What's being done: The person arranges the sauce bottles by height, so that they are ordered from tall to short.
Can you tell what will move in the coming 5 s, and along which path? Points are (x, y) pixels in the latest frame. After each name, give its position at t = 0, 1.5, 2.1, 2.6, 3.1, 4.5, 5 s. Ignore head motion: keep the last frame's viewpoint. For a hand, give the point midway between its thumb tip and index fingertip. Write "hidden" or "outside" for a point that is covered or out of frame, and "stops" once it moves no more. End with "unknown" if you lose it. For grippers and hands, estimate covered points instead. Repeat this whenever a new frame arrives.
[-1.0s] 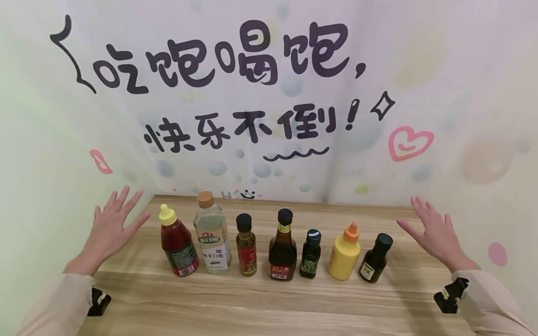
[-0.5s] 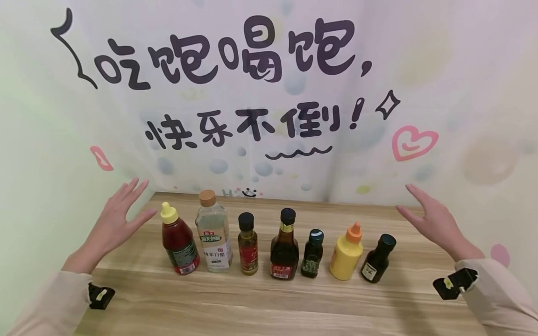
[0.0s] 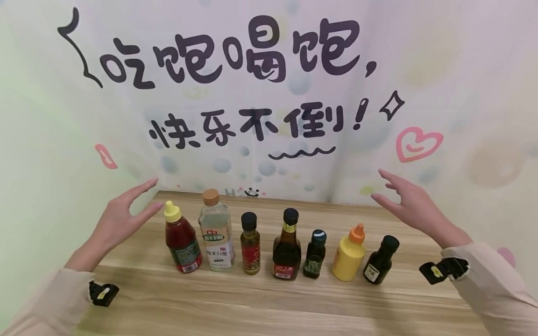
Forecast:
left hand: (159, 190) (177, 209) (180, 214) (183, 216) stops
right hand: (373, 184) (238, 182) (205, 187) (205, 201) stops

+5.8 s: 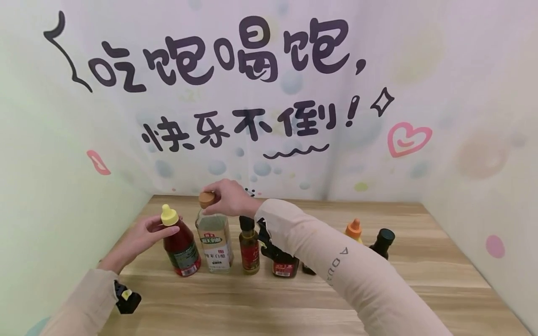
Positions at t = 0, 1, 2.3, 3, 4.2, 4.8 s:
clear vinegar bottle with tan cap: (214, 235) (216, 213) (209, 205) stops
right hand: (202, 207) (206, 183) (198, 176) (199, 172) (233, 149) (266, 171)

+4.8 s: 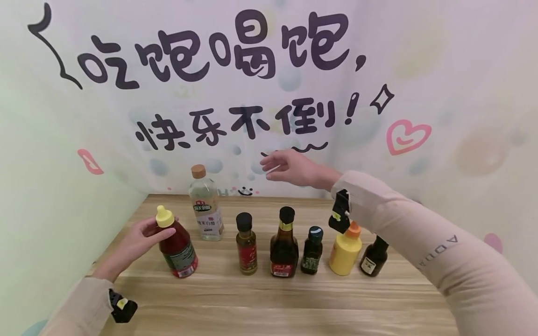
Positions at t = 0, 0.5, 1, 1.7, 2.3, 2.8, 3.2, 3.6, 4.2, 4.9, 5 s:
red sauce squeeze bottle with yellow cap: (177, 245) (177, 245) (177, 245) (177, 245) (177, 245) (177, 245) (178, 245) (176, 247) (183, 251) (203, 239) (207, 238)
left hand: (174, 225) (174, 225) (174, 224) (174, 224) (174, 224) (174, 224) (173, 224) (172, 227) (179, 229) (204, 216) (208, 215)
right hand: (264, 171) (276, 188) (280, 203) (281, 213) stops

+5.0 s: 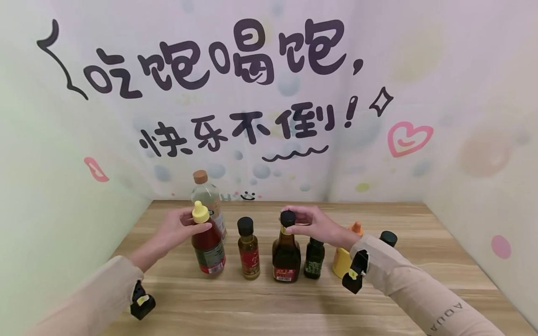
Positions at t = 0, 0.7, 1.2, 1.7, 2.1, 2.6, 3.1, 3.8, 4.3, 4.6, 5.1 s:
red sauce squeeze bottle with yellow cap: (208, 243) (226, 233) (234, 227) (237, 221) (239, 218) (238, 216) (238, 216) (238, 210) stops
left hand: (209, 219) (231, 212) (239, 206) (241, 200) (241, 197) (240, 194) (239, 193) (230, 192) (224, 191) (236, 199) (255, 223)

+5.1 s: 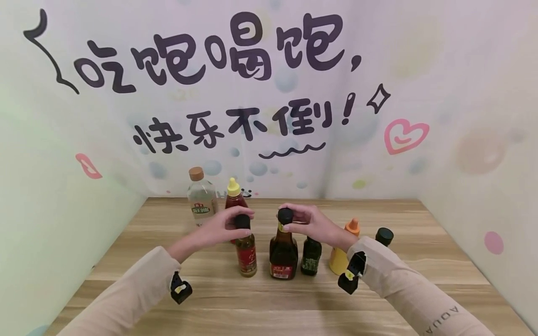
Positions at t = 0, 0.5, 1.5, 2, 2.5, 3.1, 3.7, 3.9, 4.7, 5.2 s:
wide dark brown bottle with red label and black cap: (283, 249) (283, 249) (283, 249) (283, 249) (281, 247) (275, 241) (269, 223) (266, 219) stops
right hand: (279, 218) (279, 218) (277, 220) (277, 221) (275, 220) (269, 212) (262, 196) (260, 191) stops

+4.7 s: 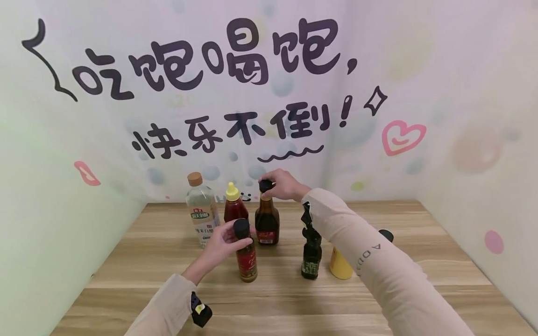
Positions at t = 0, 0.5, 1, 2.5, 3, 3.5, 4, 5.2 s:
right hand: (259, 190) (258, 192) (257, 190) (297, 167) (323, 179) (331, 202) (338, 217) (342, 233)

